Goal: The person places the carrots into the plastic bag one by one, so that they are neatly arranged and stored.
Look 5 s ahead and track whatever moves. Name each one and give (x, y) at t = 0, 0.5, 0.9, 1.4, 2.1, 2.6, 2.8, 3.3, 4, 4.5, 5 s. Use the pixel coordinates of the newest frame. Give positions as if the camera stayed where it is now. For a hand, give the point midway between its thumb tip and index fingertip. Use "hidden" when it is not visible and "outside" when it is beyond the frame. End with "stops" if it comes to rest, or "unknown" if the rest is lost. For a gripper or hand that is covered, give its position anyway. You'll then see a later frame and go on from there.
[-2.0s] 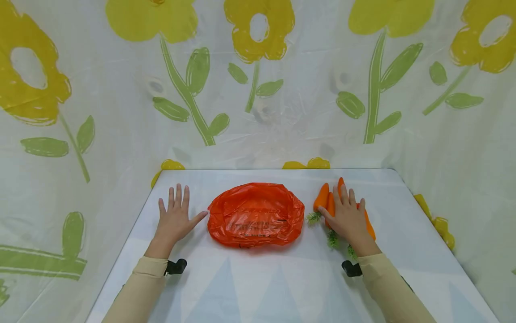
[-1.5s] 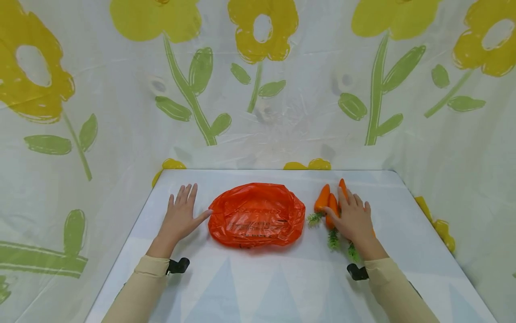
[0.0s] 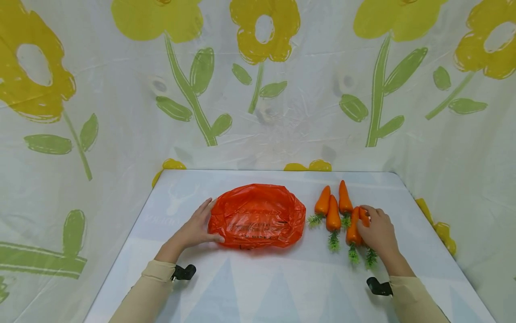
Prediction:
orange toy carrot: (364, 221) (364, 221) (365, 227) (365, 226) (366, 226) (365, 224) (364, 222) (361, 220) (354, 215) (348, 213) (340, 210)
right hand: (360, 215) (363, 223) (363, 224) (362, 225) (364, 224) (363, 220) (362, 220) (359, 216) (352, 212) (344, 208) (338, 205)

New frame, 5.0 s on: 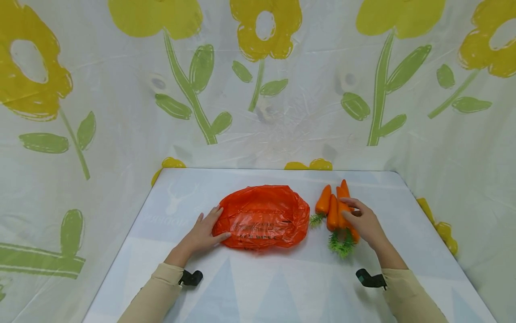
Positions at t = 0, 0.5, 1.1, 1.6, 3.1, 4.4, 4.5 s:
orange toy carrot: (343, 210) (336, 209) (330, 204) (326, 202) (299, 206) (281, 215) (279, 215)
right hand: (340, 205) (332, 203) (326, 200) (322, 198) (296, 204) (276, 212) (275, 212)

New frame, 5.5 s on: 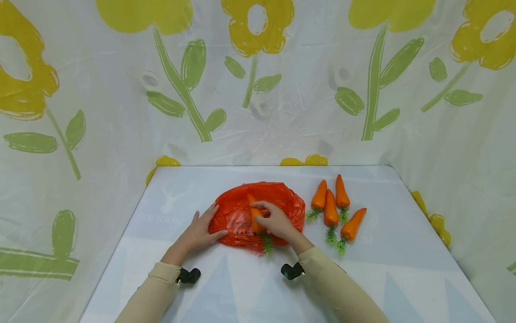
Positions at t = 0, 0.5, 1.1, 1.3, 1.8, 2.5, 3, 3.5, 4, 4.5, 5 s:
orange toy carrot: (256, 216) (249, 216) (239, 216) (236, 216) stops
right hand: (250, 212) (244, 213) (232, 213) (228, 213) (227, 216) (226, 219) (227, 218) (231, 217) (239, 215) (247, 214) (254, 214)

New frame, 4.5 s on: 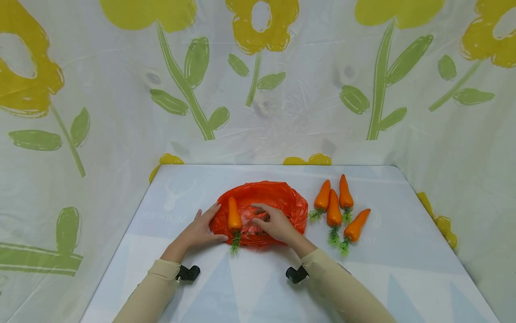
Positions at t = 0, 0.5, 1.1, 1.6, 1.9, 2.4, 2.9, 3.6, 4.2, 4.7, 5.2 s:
right hand: (250, 214) (257, 213) (264, 212) (273, 210) (278, 208) (285, 209) (292, 208) (303, 208) (321, 206) (333, 207) (345, 212)

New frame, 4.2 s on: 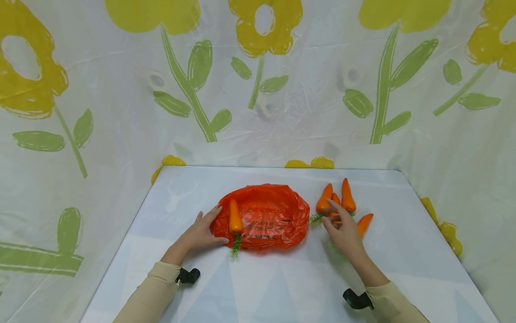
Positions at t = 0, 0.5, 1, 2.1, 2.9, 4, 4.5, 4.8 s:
right hand: (323, 209) (335, 212) (347, 216) (360, 233) stops

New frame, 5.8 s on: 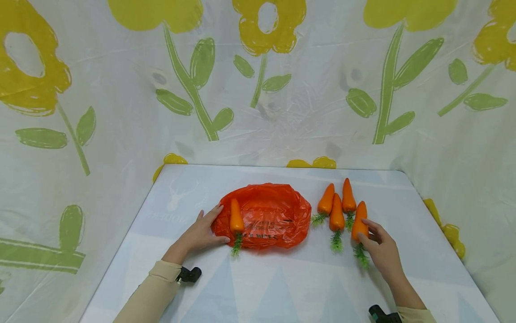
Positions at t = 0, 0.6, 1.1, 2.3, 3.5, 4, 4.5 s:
orange toy carrot: (360, 223) (351, 220) (344, 216) (325, 212) (311, 211) (304, 211) (298, 213)
right hand: (360, 226) (351, 222) (344, 221) (325, 218) (309, 217) (303, 219) (297, 220)

